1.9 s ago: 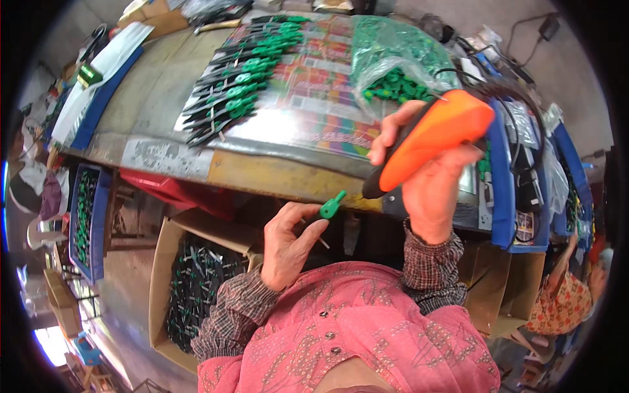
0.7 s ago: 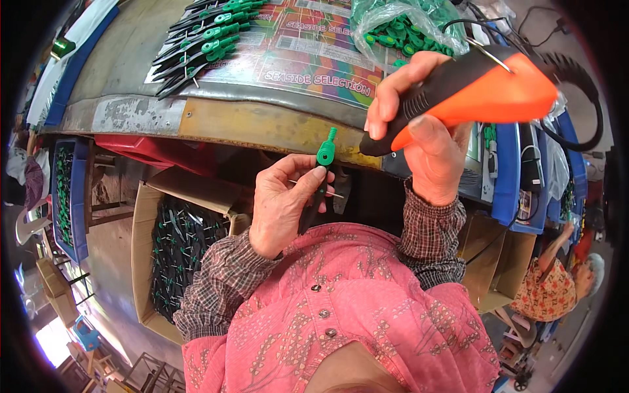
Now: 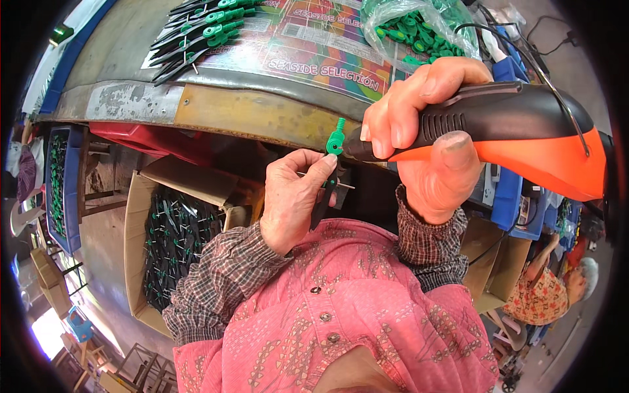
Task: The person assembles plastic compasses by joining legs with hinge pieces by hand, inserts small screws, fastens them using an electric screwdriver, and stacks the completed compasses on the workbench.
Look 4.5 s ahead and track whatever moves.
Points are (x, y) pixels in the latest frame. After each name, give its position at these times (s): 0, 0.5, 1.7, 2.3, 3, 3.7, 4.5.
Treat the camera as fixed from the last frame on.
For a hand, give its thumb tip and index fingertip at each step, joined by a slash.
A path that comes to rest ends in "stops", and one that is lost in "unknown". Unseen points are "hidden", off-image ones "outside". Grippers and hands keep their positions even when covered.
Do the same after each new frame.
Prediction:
orange and black electric screwdriver: (491, 133) (481, 123) (478, 99) (473, 93) (478, 92) (511, 42) outside
green plastic hinge piece: (336, 140) (336, 139) (336, 139) (336, 139) (336, 140) (342, 151) (337, 134)
left hand: (332, 157)/(334, 166) (334, 157)/(334, 168) (335, 159)/(336, 168) (335, 156)/(336, 169) (338, 155)/(335, 171) (337, 171)/(337, 171) (331, 156)/(334, 153)
right hand: (455, 147)/(430, 77) (442, 135)/(422, 72) (370, 101)/(382, 69) (353, 94)/(369, 67) (354, 91)/(368, 70) (474, 9)/(468, 6) (443, 5)/outside

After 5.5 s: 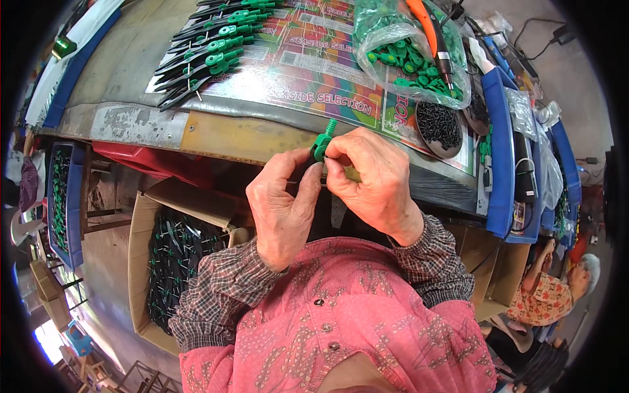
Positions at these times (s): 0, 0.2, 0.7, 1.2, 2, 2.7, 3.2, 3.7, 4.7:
black plastic compass legs: (298, 175) (302, 174) (294, 168) (311, 168) (284, 119) (272, 131) stops
green plastic hinge piece: (322, 143) (329, 142) (317, 137) (321, 124) (303, 99) stops
small black screw: hidden hidden (347, 152) (345, 161) (357, 153) (349, 166) (345, 173) (339, 179) (338, 197)
left hand: (317, 169)/(313, 156) (319, 169)/(316, 154) (311, 162)/(303, 148) (331, 166)/(324, 143) (294, 116)/(292, 94) (345, 170)/(344, 166) (328, 176)/(327, 175) (330, 183)/(331, 177) (324, 199)/(325, 194)
right hand: (334, 159)/(335, 150) (337, 159)/(342, 153) (351, 158)/(358, 151) (348, 166)/(354, 158) (361, 160)/(361, 154) (352, 170)/(352, 167) (349, 177)/(351, 172) (343, 181)/(343, 178) (347, 198)/(350, 191)

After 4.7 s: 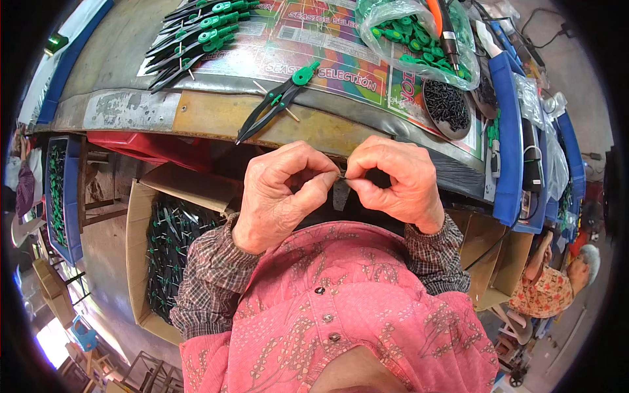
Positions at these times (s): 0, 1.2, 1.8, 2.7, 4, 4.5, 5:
small black screw: (342, 177) (325, 178) (318, 181) (320, 181) (314, 184) stops
left hand: (327, 180)/(328, 174) (313, 180)/(313, 177) (305, 181)/(305, 178) (295, 184)/(297, 183) (304, 191)/(303, 182) stops
right hand: (352, 179)/(356, 171) (328, 187)/(335, 176) (321, 184)/(328, 177) (323, 187)/(326, 181) (319, 186)/(319, 182) stops

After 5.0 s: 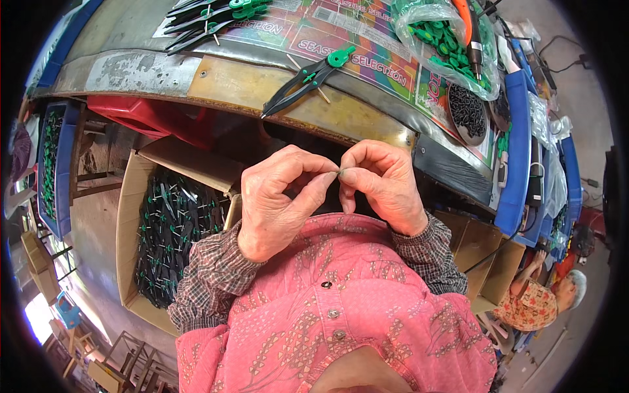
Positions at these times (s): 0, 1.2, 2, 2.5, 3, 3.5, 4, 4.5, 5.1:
small black screw: (338, 172) (337, 176) (333, 176) (331, 180) (338, 180) (348, 182) (351, 194) hidden hidden
left hand: (325, 178)/(328, 168) (315, 181)/(320, 175) (325, 182)/(325, 177) (320, 181)/(323, 182) (320, 180)/(323, 181) (310, 183)/(313, 187) (311, 182)/(311, 181) (325, 182)/(326, 181) (338, 183)/(338, 183)
right hand: (344, 173)/(344, 174) (342, 176)/(342, 176) (338, 177)/(336, 177) (339, 178)/(333, 179) (344, 179)/(336, 182) (355, 181)/(347, 185) (358, 194)/(358, 192) (415, 182)/(413, 187) (425, 181)/(427, 182)

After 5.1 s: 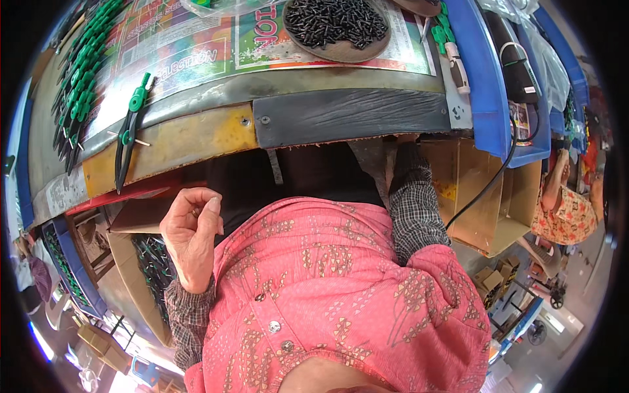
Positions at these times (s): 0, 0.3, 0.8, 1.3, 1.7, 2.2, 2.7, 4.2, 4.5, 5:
black plastic compass legs: (126, 145) (126, 145) (127, 136) (147, 129) (190, 180) (193, 202) (184, 223) (189, 224) stops
green plastic hinge piece: (139, 96) (139, 96) (137, 99) (162, 103) (207, 160) (245, 136) (230, 109) (229, 114) (238, 114) (430, 29)
left hand: (213, 200)/(214, 199) (204, 198)/(204, 195) (120, 144)/(107, 131) (146, 134)/(133, 120) (190, 189)/(171, 166) (191, 209)/(175, 193) (160, 211)/(174, 209) (173, 217)/(181, 207) (180, 216)/(185, 204) (178, 213)/(183, 202)
right hand: (393, 113)/(396, 112) (380, 126)/(381, 126) (351, 136)/(350, 123) (270, 200)/(256, 173) (210, 174)/(181, 147) (234, 160)/(220, 137) (215, 132)/(211, 106) (228, 128)/(212, 106) (242, 127)/(226, 106) (435, 39)/(439, 30)

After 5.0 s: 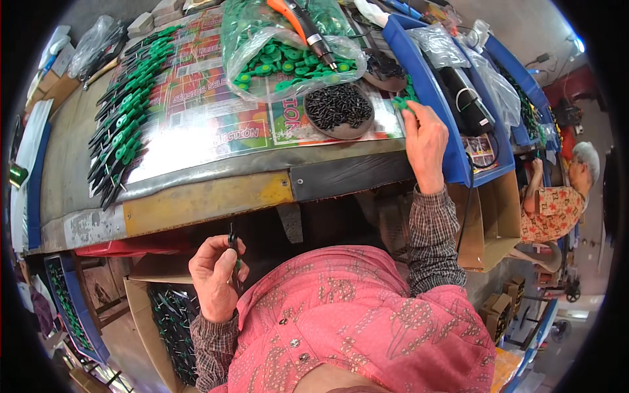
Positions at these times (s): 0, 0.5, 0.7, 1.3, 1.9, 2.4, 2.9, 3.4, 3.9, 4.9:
black plastic compass legs: (235, 260) (243, 258) (246, 241) (228, 226) (222, 267) (218, 269) (227, 251) (238, 253) (241, 272) (234, 254)
small metal washer: hidden hidden hidden (317, 148) (276, 187) (260, 205) hidden hidden hidden hidden
left hand: (230, 250)/(231, 243) (244, 249)/(244, 241) (254, 245)/(245, 234) (233, 228)/(218, 213) (207, 253)/(224, 253) (199, 258)/(219, 255) (235, 250)/(220, 239) (244, 257)/(234, 245) (240, 256)/(242, 257) (232, 239)/(233, 239)
right hand: (407, 112)/(409, 104) (415, 101)/(418, 102) (414, 101)/(423, 99) (324, 150)/(325, 137) (281, 191)/(277, 179) (267, 209)/(263, 196) (239, 246)/(246, 238) (245, 247)/(251, 244) (245, 241)/(252, 242) (310, 67)/(312, 64)

